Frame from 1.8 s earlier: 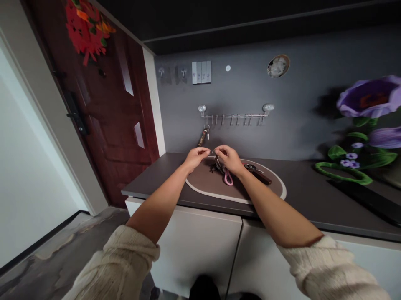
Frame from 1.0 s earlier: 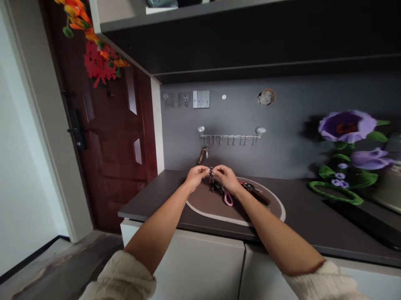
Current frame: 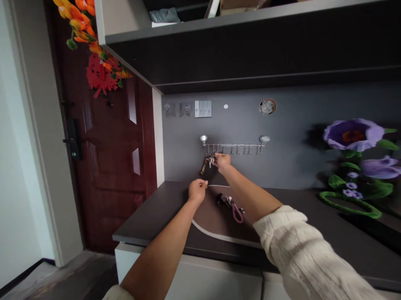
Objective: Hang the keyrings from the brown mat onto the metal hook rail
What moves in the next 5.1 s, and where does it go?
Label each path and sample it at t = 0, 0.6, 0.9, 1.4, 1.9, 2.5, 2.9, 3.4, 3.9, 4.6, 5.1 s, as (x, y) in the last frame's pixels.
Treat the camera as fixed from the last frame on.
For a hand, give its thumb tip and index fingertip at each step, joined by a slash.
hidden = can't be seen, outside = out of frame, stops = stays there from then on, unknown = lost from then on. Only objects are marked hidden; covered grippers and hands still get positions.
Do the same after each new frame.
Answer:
keyring with black-headed keys: (220, 200) (220, 200) (220, 200) (220, 200) (220, 200) (216, 197) (215, 189) (216, 190) (218, 192) (219, 189) (222, 186)
left hand: (207, 181)/(208, 187) (207, 182)/(207, 187) (207, 184)/(207, 187) (216, 194)/(216, 194) (220, 204)/(218, 200) (213, 191)/(213, 190) (211, 185)/(211, 183) (212, 183)/(210, 181) (210, 183)/(210, 180) (217, 190)/(216, 189) (215, 189)/(215, 190)
right hand: (215, 154)/(214, 154) (216, 157)/(215, 158) (218, 160)/(218, 159) (222, 174)/(222, 175) (225, 185)/(224, 186) (225, 186)/(224, 187) (220, 189)/(220, 188) (219, 190)/(219, 190) (220, 187)/(220, 188) (223, 183)/(222, 184) (224, 180)/(224, 182)

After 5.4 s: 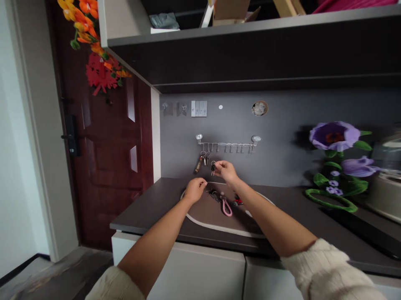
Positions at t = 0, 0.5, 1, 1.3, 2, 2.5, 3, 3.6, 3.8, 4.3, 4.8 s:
keyring with black-headed keys: (213, 168) (212, 156) stops
keyring with small black key: (214, 193) (214, 193) (214, 193) (214, 193) (214, 193) (214, 193) (210, 191) (212, 184) (213, 184) (215, 183) (217, 181)
right hand: (215, 163)/(216, 165) (214, 152)/(213, 152) unknown

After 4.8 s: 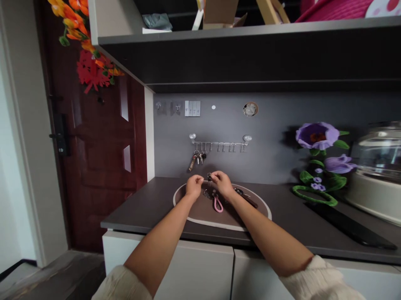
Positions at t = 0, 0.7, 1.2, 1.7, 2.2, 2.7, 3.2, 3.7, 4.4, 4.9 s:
keyring with small black key: (209, 178) (211, 156) stops
keyring with slim silver keys: hidden (207, 194) (207, 194) (207, 194) (207, 194) (207, 194) (207, 194) (206, 191) (207, 186) (212, 177)
left hand: (202, 179)/(204, 179) (203, 181)/(204, 184) (203, 181)/(204, 183) (203, 181)/(204, 184) (204, 182)/(204, 184) (204, 188)/(205, 188) (204, 190)/(205, 191) (204, 185)/(204, 185) (206, 180)/(205, 180) (209, 171)/(210, 173)
right hand: (212, 175)/(212, 177) (213, 151)/(212, 151) (213, 151)/(212, 151) (213, 154)/(212, 154) (215, 162)/(214, 161) (213, 179)/(211, 180) (212, 187)/(210, 189) (210, 188)/(209, 188) (208, 183)/(208, 184) (215, 174)/(215, 175)

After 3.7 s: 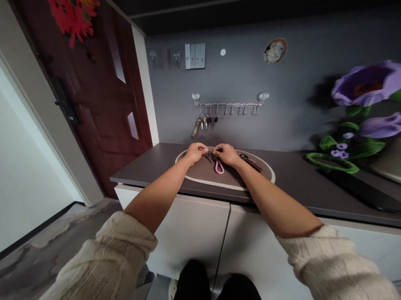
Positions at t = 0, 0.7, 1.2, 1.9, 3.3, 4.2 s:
keyring with slim silver keys: (210, 155) (210, 150) (217, 141) (226, 118) hidden (225, 121)
left hand: (208, 150)/(208, 150) (210, 145)/(209, 144) (214, 135)/(214, 137) (216, 143)/(216, 147) (216, 148)/(215, 149) (213, 161)/(215, 159)
right hand: (214, 152)/(213, 153) (212, 147)/(212, 148) (220, 138)/(220, 139) (230, 115)/(230, 114) unknown

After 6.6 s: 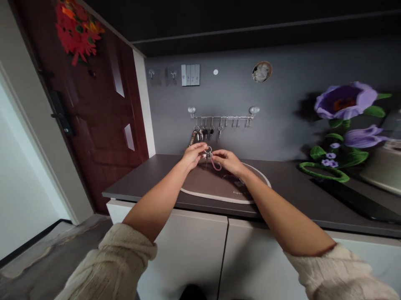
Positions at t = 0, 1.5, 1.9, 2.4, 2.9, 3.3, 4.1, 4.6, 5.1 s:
keyring with pink loop strap: (214, 161) (229, 140) stops
left hand: (207, 146)/(206, 144) (213, 154)/(215, 157) (215, 154)/(217, 157) (216, 154)/(217, 157) (215, 155)/(216, 158) (219, 157)/(220, 159) (227, 175)/(226, 176) (222, 167)/(222, 170) (217, 159)/(218, 160)
right hand: (212, 157)/(211, 155) (231, 130)/(231, 130) (230, 127)/(230, 126) (228, 131)/(228, 131) (230, 135)/(228, 135) (233, 142)/(233, 141) (231, 167)/(229, 167) (230, 168)/(228, 168) (228, 169)/(227, 169)

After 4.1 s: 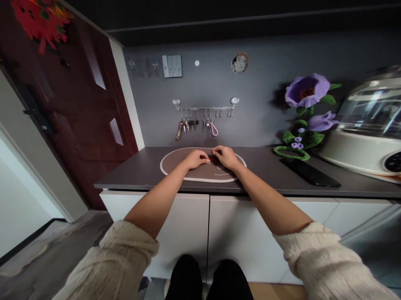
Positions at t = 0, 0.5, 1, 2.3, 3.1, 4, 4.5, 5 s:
keyring with red strap: (212, 159) (212, 159) (207, 154) (208, 149) (217, 141) (216, 120) (216, 121) (217, 124)
left hand: (210, 160)/(210, 161) (206, 154)/(207, 156) (202, 147)/(202, 148) (203, 142)/(202, 143) (216, 145)/(214, 144) (211, 139)/(211, 143) stops
right hand: (214, 153)/(212, 153) (213, 154)/(211, 154) (211, 155)/(210, 155) (214, 145)/(213, 145) (219, 131)/(218, 132) (219, 112)/(218, 113) (220, 113)/(218, 113) (220, 116)/(217, 117)

